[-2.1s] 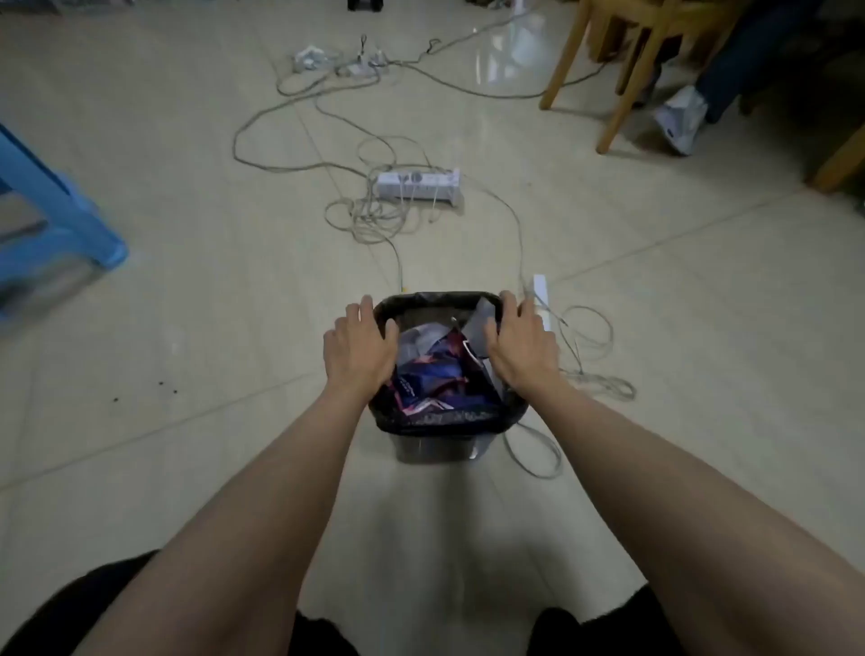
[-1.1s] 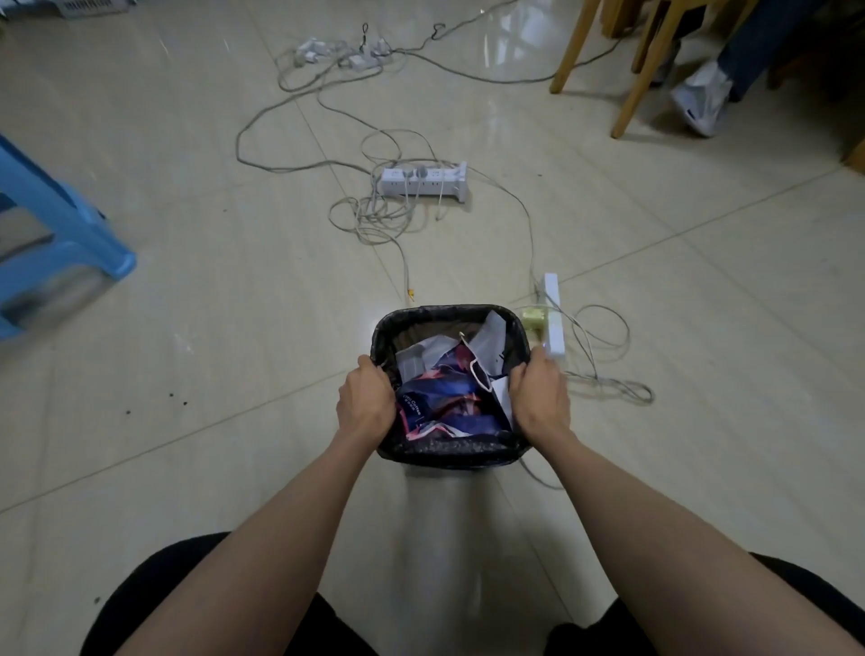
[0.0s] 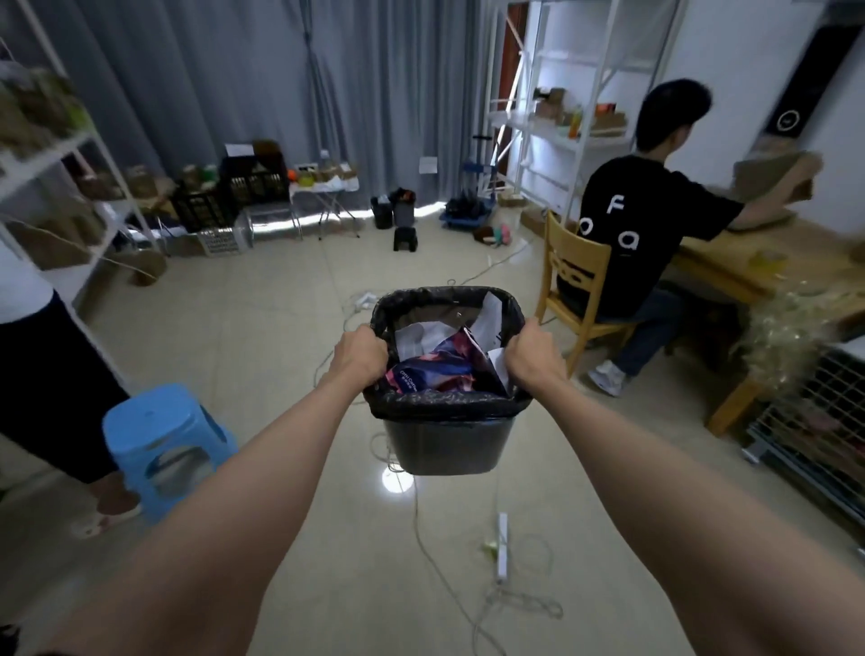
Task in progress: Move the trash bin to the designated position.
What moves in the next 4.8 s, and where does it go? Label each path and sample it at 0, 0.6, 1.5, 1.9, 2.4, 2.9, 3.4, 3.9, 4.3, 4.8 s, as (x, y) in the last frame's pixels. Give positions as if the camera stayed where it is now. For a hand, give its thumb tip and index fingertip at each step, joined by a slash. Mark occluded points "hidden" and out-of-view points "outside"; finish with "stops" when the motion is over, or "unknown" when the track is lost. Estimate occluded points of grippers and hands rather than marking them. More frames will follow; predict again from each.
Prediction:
dark gray square trash bin: (447, 384) (469, 318) (455, 188) (461, 152) (446, 140) (439, 119) (436, 105) (419, 107) (413, 101) (422, 110)
black drawstring garbage bag with trash: (447, 354) (467, 283) (455, 164) (459, 134) (444, 125) (438, 109) (434, 97) (417, 99) (413, 95) (422, 106)
left hand: (372, 340)/(368, 344) (399, 274)/(399, 285) (416, 154)/(414, 160) (427, 128)/(426, 133) (418, 121)/(418, 125) (417, 103)/(416, 108) (416, 94)/(413, 98) (402, 94)/(401, 99) (397, 90)/(395, 94) (408, 102)/(406, 106)
right hand: (525, 338)/(524, 332) (536, 265)/(538, 261) (498, 156)/(501, 154) (494, 125)/(495, 122) (469, 118)/(470, 118) (460, 103)/(461, 103) (453, 90)/(453, 89) (434, 94)/(434, 94) (428, 90)/(430, 91) (436, 102)/(437, 104)

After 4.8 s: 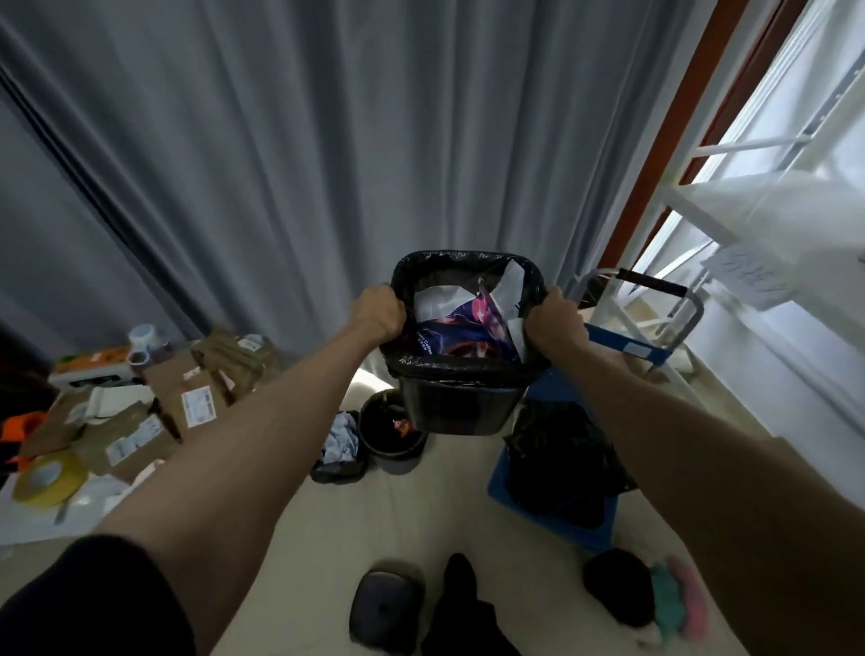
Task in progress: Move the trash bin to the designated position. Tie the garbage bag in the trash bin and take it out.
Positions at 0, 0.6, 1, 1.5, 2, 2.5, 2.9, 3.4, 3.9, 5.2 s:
dark gray square trash bin: (464, 345) (470, 315) (464, 343) (456, 431) (446, 468) (448, 456) (442, 457) (449, 453) (449, 463) (443, 471)
black drawstring garbage bag with trash: (465, 319) (473, 302) (467, 337) (457, 429) (446, 467) (448, 455) (444, 452) (450, 448) (452, 457) (446, 460)
left hand: (395, 299)/(387, 310) (422, 280)/(415, 285) (426, 312)/(428, 322) (420, 409)/(415, 409) (416, 450)/(411, 453) (420, 437)/(417, 434) (417, 435)/(414, 434) (425, 431)/(422, 426) (428, 440)/(424, 440) (411, 468)/(409, 466)
right hand: (544, 307)/(545, 302) (529, 300)/(534, 299) (520, 341)/(524, 346) (501, 429)/(507, 431) (481, 466)/(485, 469) (478, 459)/(482, 460) (472, 455)/(477, 456) (479, 452)/(483, 454) (485, 463)/(484, 473) (472, 490)/(470, 489)

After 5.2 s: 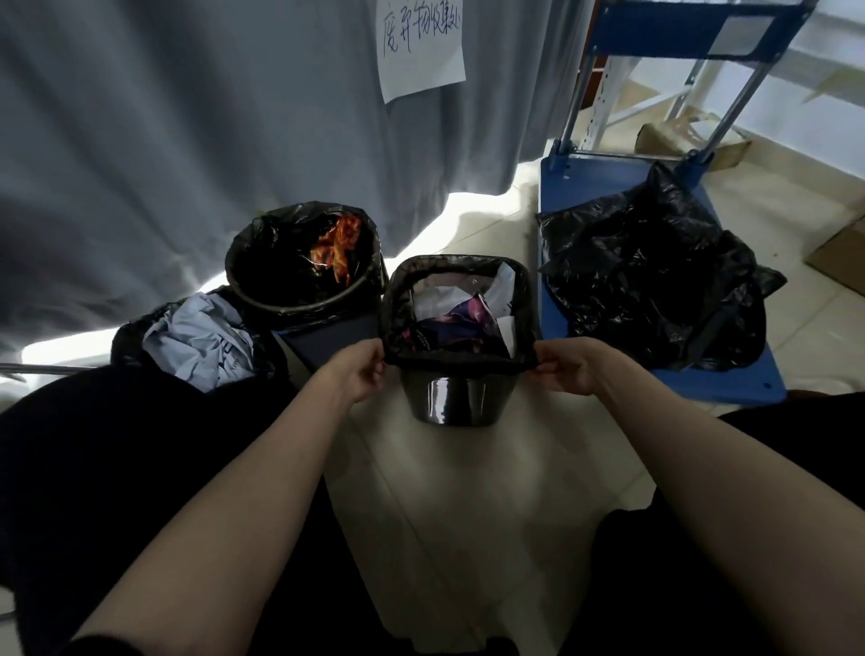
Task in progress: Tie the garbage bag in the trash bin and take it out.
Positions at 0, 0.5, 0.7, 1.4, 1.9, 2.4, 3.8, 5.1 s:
dark gray square trash bin: (458, 341) (458, 341) (458, 341) (458, 341) (460, 343) (459, 340) (469, 369) (456, 368)
black drawstring garbage bag with trash: (458, 315) (458, 314) (461, 313) (460, 318) (463, 325) (459, 334) (469, 365) (456, 364)
left hand: (386, 359)/(381, 351) (391, 358)/(383, 362) (394, 351)/(388, 354) (385, 336)/(391, 327) (403, 300)/(385, 292) (436, 238)/(437, 247) (419, 288)/(428, 296) (420, 272)/(413, 283)
right hand: (531, 361)/(528, 359) (531, 361)/(531, 353) (531, 358)/(532, 352) (525, 369)/(526, 364) (534, 320)/(551, 319) (533, 271)/(541, 282) (520, 297)/(521, 294) (522, 300)/(514, 295)

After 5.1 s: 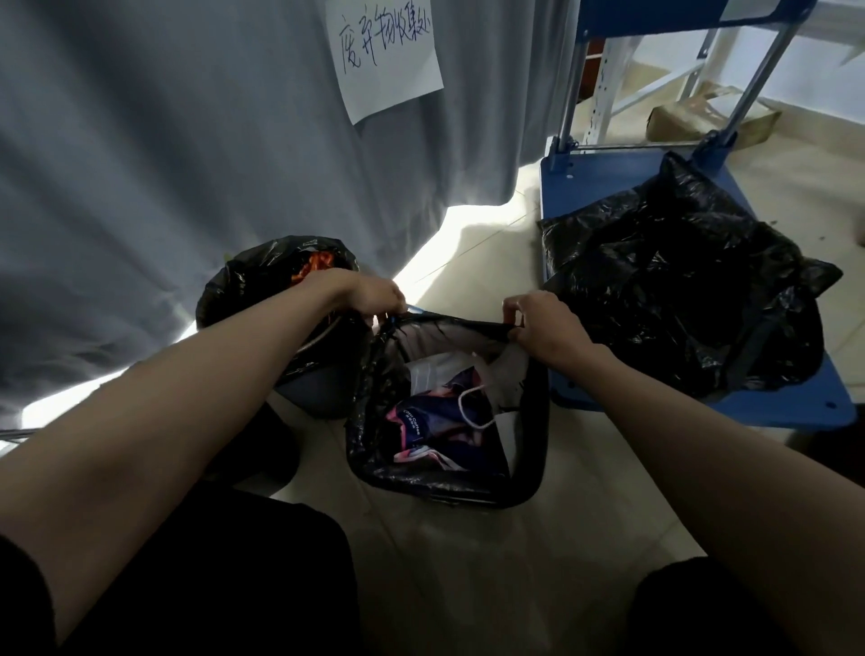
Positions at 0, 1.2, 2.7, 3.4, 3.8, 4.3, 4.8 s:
black drawstring garbage bag with trash: (449, 408) (446, 404) (450, 362) (443, 368) (442, 361) (442, 353) (448, 350)
left hand: (402, 307)/(397, 319) (482, 319)/(473, 313) (409, 285)/(413, 268) (365, 425)/(355, 417) (328, 344)/(312, 341) (346, 316)/(305, 303) (336, 285)/(306, 285)
right hand: (519, 330)/(510, 325) (530, 336)/(529, 348) (531, 297)/(543, 296) (539, 390)/(544, 385) (545, 363)/(557, 357) (524, 338)/(553, 336) (574, 297)/(557, 289)

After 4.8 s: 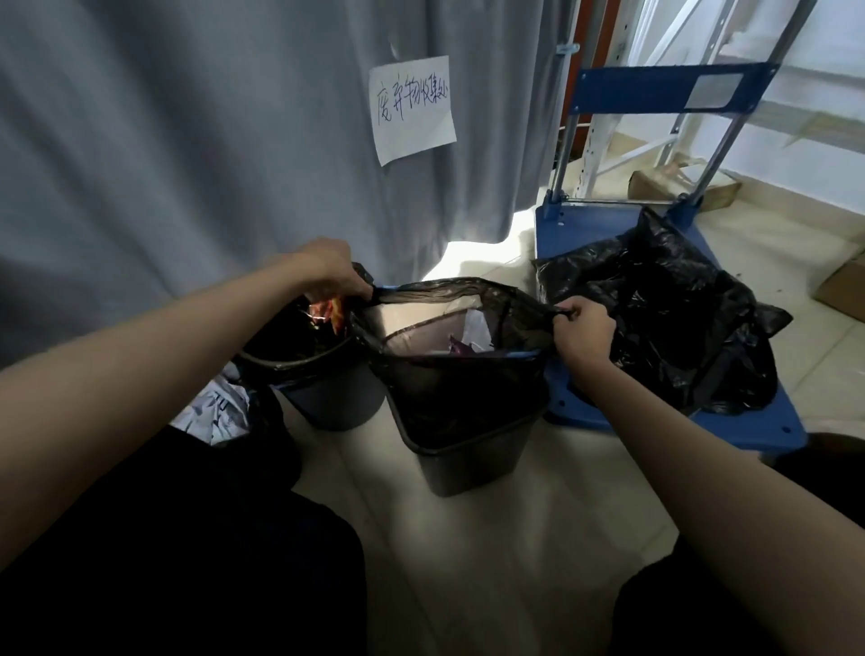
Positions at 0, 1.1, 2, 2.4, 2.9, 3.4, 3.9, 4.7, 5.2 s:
left hand: (364, 298)/(337, 296) (543, 363)/(507, 350) (499, 299)/(492, 300) (469, 204)/(470, 209) (520, 295)/(479, 290) (489, 282)/(463, 290) (489, 305)/(478, 310) (410, 258)/(407, 245) (404, 279)/(390, 280)
right hand: (566, 319)/(551, 312) (538, 327)/(536, 322) (494, 365)/(517, 362) (518, 379)/(527, 380) (498, 368)/(515, 363) (499, 372)/(512, 369) (502, 369)/(518, 362) (505, 358)/(519, 352) (469, 262)/(487, 269)

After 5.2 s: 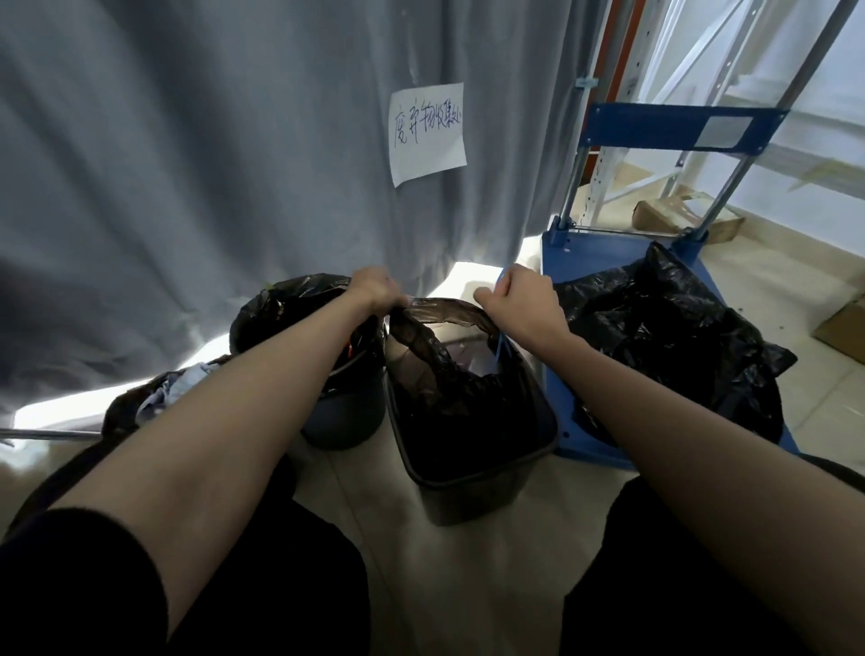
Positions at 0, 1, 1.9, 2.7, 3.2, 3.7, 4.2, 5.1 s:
black drawstring garbage bag with trash: (456, 387) (468, 396) (465, 401) (470, 407) (469, 406) (468, 405) (468, 402) (464, 411)
left hand: (414, 303)/(399, 302) (406, 328)/(420, 308) (396, 333)/(399, 342) (427, 350)/(419, 342) (416, 345)/(425, 336) (426, 350)/(419, 348) (438, 343)/(436, 337) (397, 362)/(403, 368)
right hand: (484, 292)/(502, 301) (444, 288)/(441, 286) (489, 243)/(484, 253) (445, 322)/(436, 314) (455, 312)/(443, 321) (477, 318)/(477, 312) (487, 336)/(492, 324) (467, 306)/(476, 322)

